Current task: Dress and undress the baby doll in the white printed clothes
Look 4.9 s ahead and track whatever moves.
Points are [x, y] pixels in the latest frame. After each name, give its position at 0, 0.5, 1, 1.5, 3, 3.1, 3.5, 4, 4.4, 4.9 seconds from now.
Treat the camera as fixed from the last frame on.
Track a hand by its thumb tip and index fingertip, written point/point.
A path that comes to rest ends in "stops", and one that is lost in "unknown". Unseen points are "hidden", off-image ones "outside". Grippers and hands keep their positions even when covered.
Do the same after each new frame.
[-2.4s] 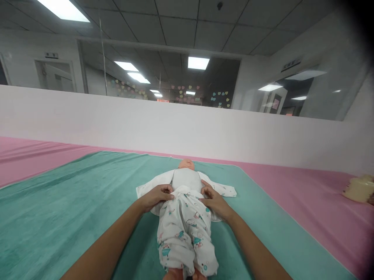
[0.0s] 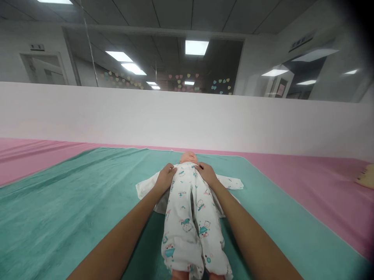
left hand: [176, 168]/[174, 173] [178, 175]/[173, 180] [176, 189]/[178, 191] [175, 189]/[175, 187] unknown
right hand: [196, 166]/[197, 171] [202, 173]/[207, 180] [208, 183]/[207, 186] [209, 189]/[206, 185] [204, 188]/[198, 182] [204, 188]/[198, 182] [204, 187]/[199, 182] [205, 188]/[200, 184] [208, 187]/[201, 185] [206, 186]/[203, 182]

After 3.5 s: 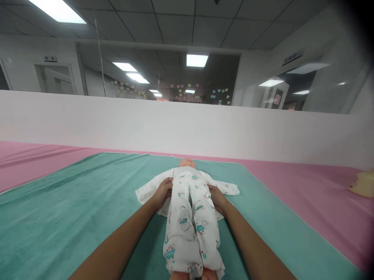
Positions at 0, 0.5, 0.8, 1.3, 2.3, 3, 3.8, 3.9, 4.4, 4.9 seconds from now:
white printed baby pants: [191, 216] [190, 217] [190, 217] [190, 217] [189, 215] [189, 212] [191, 207] [191, 208] [191, 212] [191, 212]
right hand: [201, 191]/[197, 186] [203, 192]/[198, 189] [205, 192]/[199, 190] [204, 191]/[200, 187] [205, 187]/[200, 184] [202, 178]/[200, 178] [203, 170]/[205, 174] [201, 171]/[204, 175] [204, 177]/[205, 182] [202, 188]/[199, 189]

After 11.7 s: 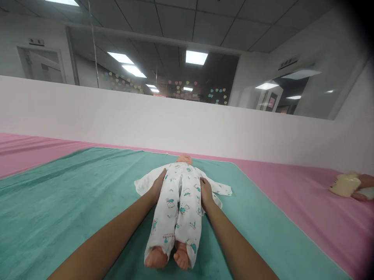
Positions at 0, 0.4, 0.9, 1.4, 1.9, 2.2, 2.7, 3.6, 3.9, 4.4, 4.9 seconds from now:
white printed baby pants: [178, 205] [178, 206] [179, 205] [179, 211] [178, 214] [178, 213] [180, 213] [182, 210] [183, 210] [185, 208] [182, 201]
left hand: [170, 169]/[177, 173] [175, 172]/[171, 169] [173, 173]/[171, 172] [172, 195]/[169, 194] [171, 193]/[168, 197] [170, 193]/[167, 198] [175, 198]/[167, 206] [178, 211]/[171, 218] [178, 211]/[170, 219] [183, 224]/[178, 225] [190, 268]/[197, 232]

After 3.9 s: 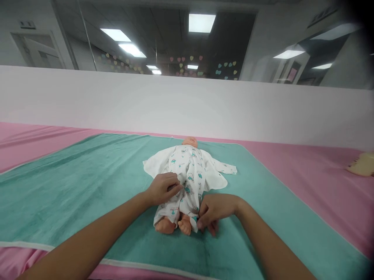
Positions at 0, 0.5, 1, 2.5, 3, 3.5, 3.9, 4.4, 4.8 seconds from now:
white printed baby pants: [186, 185] [189, 183] [185, 177] [185, 183] [185, 191] stops
left hand: [182, 186]/[175, 192] [186, 196]/[182, 197] [193, 229]/[200, 203] [196, 239]/[188, 240] [183, 184]/[181, 188] [175, 173]/[174, 177] [170, 175]/[170, 174] [173, 180]/[177, 182] [171, 169]/[168, 174]
right hand: [199, 225]/[205, 230] [196, 222]/[206, 228] [203, 214]/[211, 221] [204, 177]/[202, 178] [197, 182]/[191, 181] [194, 187]/[186, 181] [198, 182]/[192, 181] [201, 176]/[199, 169] [202, 176]/[205, 183]

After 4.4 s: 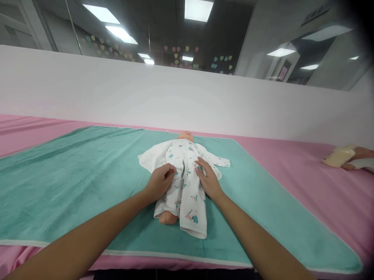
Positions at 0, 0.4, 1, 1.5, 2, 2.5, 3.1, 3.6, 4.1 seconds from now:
left hand: [172, 173]/[175, 175] [169, 162]/[166, 167] [162, 161]/[160, 166] [164, 162]/[163, 164] [161, 164]/[163, 161] [165, 162]/[167, 165] [167, 208]/[172, 205] [179, 220]/[185, 213] [168, 225]/[178, 225]
right hand: [198, 169]/[196, 162] [200, 168]/[201, 176] [194, 149]/[193, 149] [177, 144]/[182, 143] [177, 139]/[177, 136] [174, 146]/[172, 145] [197, 166]/[195, 155] [198, 166]/[197, 156] [198, 168]/[194, 158]

